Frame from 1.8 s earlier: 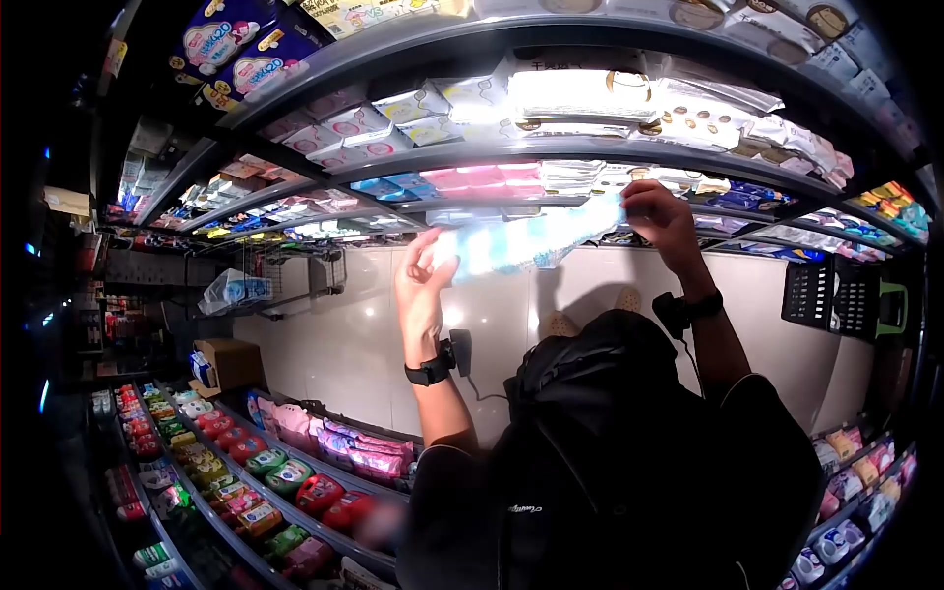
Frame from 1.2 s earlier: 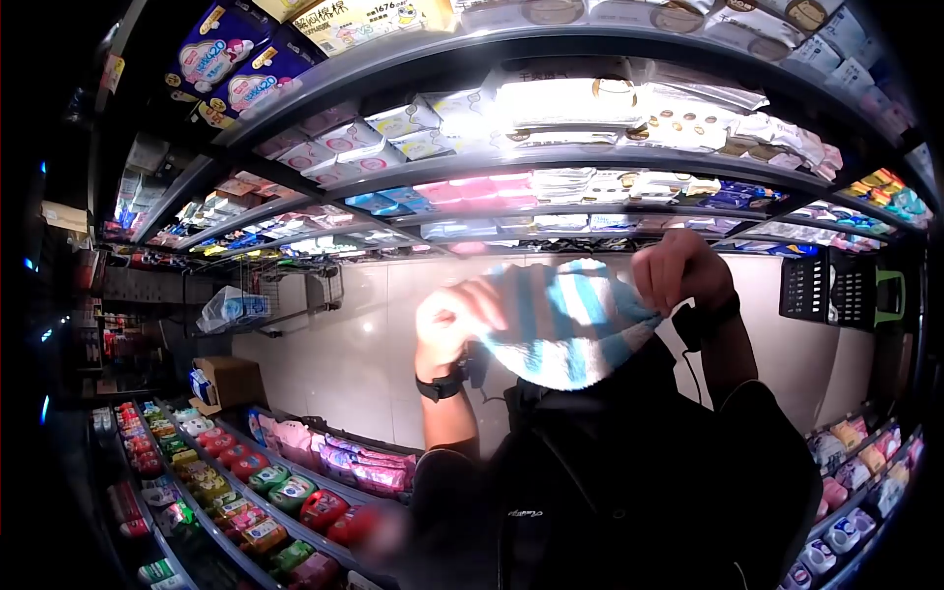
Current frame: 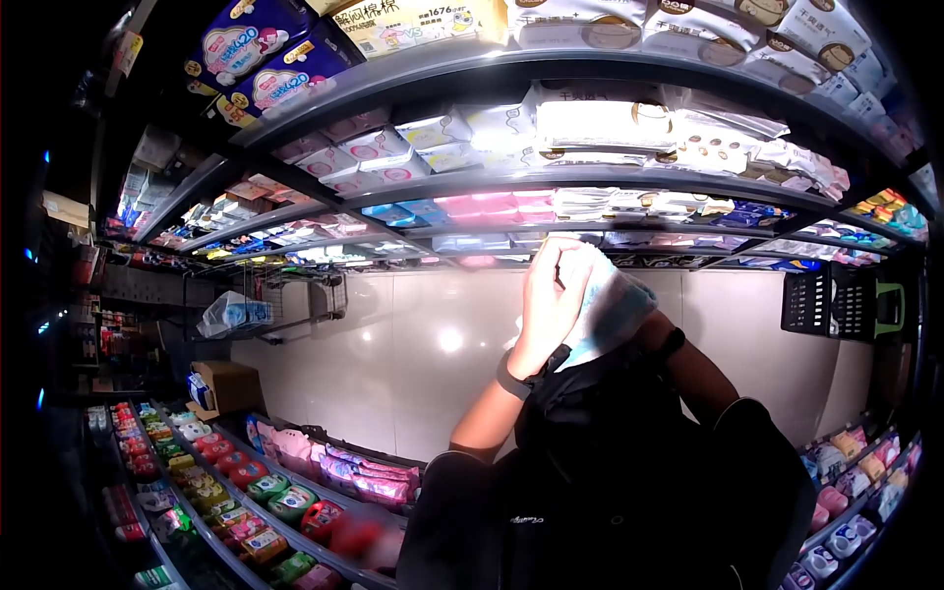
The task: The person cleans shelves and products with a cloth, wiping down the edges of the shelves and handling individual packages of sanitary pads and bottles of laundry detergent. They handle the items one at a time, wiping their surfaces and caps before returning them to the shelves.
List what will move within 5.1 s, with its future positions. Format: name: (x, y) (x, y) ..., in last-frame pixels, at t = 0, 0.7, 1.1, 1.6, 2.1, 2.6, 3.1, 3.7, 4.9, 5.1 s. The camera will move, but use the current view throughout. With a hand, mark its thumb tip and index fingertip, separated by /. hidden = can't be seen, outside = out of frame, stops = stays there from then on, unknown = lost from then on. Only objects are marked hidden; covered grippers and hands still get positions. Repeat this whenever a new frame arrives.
blue and white striped cloth: (602, 307) (645, 271) (659, 254) (683, 243) (688, 232) (636, 238) (533, 277) (542, 286) (708, 228) (704, 229)
white sanitary pad pack with brown cat logo: (602, 124) (602, 124) (602, 124) (608, 126) (639, 237) (557, 256) (459, 279) (458, 258) (623, 124) (617, 107)
left hand: (586, 258)/(576, 250) (652, 215)/(640, 183) (598, 151)/(603, 151) (583, 135)/(584, 144) (610, 237)/(602, 219) (544, 255)/(539, 240) (462, 295)/(463, 267) (455, 274)/(461, 249) (571, 143)/(590, 145) (595, 133)/(596, 133)
right hand: (589, 314)/(579, 289) (633, 246)/(630, 225) (677, 261)/(680, 253) (685, 263)/(682, 250) (681, 280)/(667, 257) (626, 214)/(637, 216) (501, 267)/(513, 272) (506, 251)/(515, 240) (689, 254)/(700, 238) (697, 240)/(705, 225)

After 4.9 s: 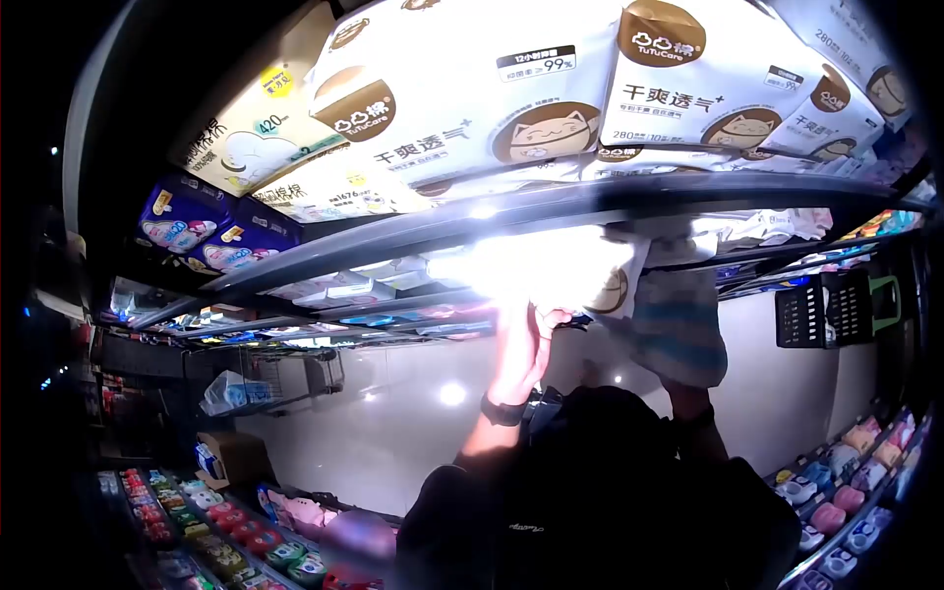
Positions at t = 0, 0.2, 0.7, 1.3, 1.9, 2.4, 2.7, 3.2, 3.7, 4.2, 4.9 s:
blue and white striped cloth: (676, 322) (672, 323) (660, 318) (617, 324) (526, 361) (474, 366) (458, 355) (456, 341) (456, 352) (434, 370) (454, 367)
white sanitary pad pack with brown cat logo: (568, 268) (560, 249) (561, 247) (552, 252) stops
small white and blue ABC pad pack: (398, 271) (398, 271) (398, 271) (398, 271) (387, 275) (377, 277) (375, 275) (390, 286) (422, 341) (417, 341) (421, 368)
left hand: (518, 284)/(540, 278) (543, 269)/(546, 261) (560, 262)/(570, 261) (416, 306)/(399, 297) (395, 276)/(369, 247) (383, 285)/(366, 258) (380, 282)/(359, 251) (395, 305)/(361, 272) (415, 365)/(373, 329) (413, 366)/(374, 333) (411, 377)/(375, 349)
right hand: (657, 351)/(668, 332) (664, 337)/(673, 318) (650, 323)/(656, 301) (597, 319)/(604, 293) (516, 350)/(532, 321) (461, 357)/(481, 326) (444, 350)/(464, 318) (435, 339)/(454, 301) (422, 340)/(436, 299) (399, 362)/(414, 315) (414, 358)/(424, 327)

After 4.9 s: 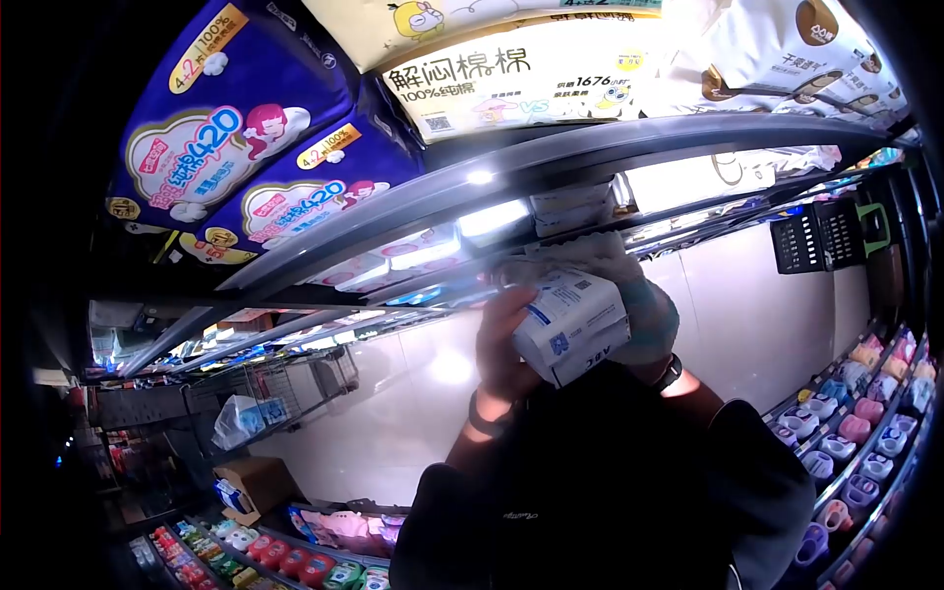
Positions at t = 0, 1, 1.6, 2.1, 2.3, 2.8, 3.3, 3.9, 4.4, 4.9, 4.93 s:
blue and white striped cloth: (643, 307) (591, 357) (575, 309) (605, 293) (608, 287) (647, 284) (658, 282) (657, 288) (659, 290) (666, 296) (666, 296)
small white and blue ABC pad pack: (569, 324) (515, 303) (503, 348) (502, 293) (496, 244) (515, 216) (515, 205) (569, 205) stops
left hand: (566, 337)/(528, 310) (525, 324)/(512, 299) (518, 357)/(482, 326) (512, 313)/(455, 275) (491, 278)/(444, 250) (478, 246)/(455, 220) (464, 231)/(436, 210) (504, 213)/(477, 189) (595, 186)/(569, 165) (592, 214)/(588, 169) (590, 213)/(587, 171)
right hand: (579, 310)/(597, 268) (553, 311)/(565, 268) (524, 327)/(536, 289) (556, 293)/(554, 260) (598, 305)/(594, 270) (636, 295)/(630, 264) (651, 290)/(643, 260) (656, 297)/(650, 267) (648, 292)/(641, 261) (660, 298)/(653, 267) (660, 298)/(653, 268)

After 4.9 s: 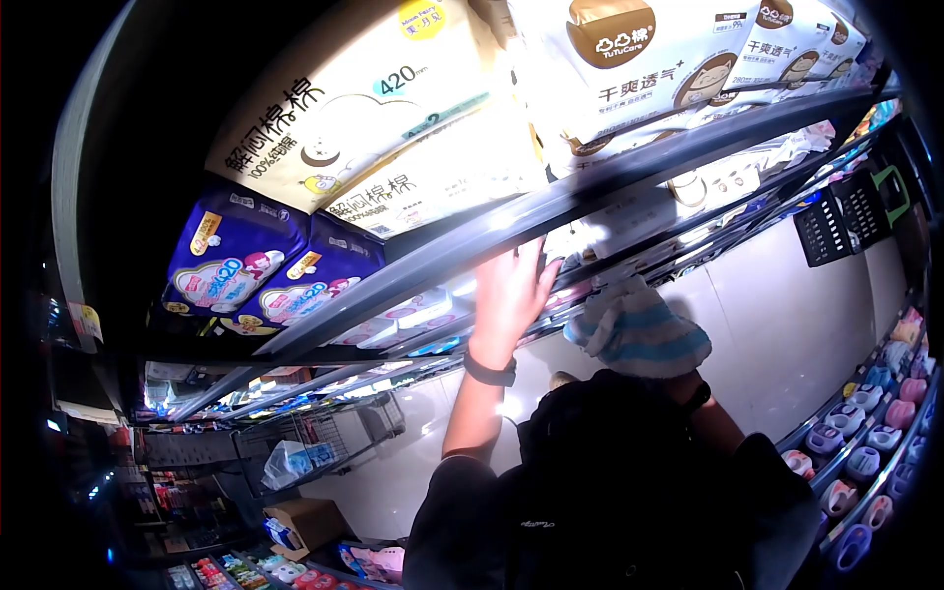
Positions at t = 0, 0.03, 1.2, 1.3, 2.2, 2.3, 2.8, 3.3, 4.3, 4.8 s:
blue and white striped cloth: (639, 330) (639, 331) (651, 334) (655, 335) (654, 356) (661, 347) hidden hidden hidden hidden
small white and blue ABC pad pack: (534, 254) (534, 254) (584, 338) (581, 341) (606, 341) (603, 343) (586, 342) (589, 339) (517, 268) (521, 266)
left hand: (554, 265)/(539, 226) (552, 264)/(539, 228) (562, 378)/(565, 333) (561, 382)/(567, 332) (609, 375)/(584, 335) (599, 373)/(583, 332) (570, 382)/(584, 329) (576, 378)/(567, 337) (526, 261)/(507, 244) (536, 262)/(506, 249)
right hand: (630, 334)/(625, 304) (630, 334)/(625, 304) (590, 331)/(604, 285) (593, 328)/(610, 278) (614, 372)/(615, 315) (591, 365)/(614, 308) unknown

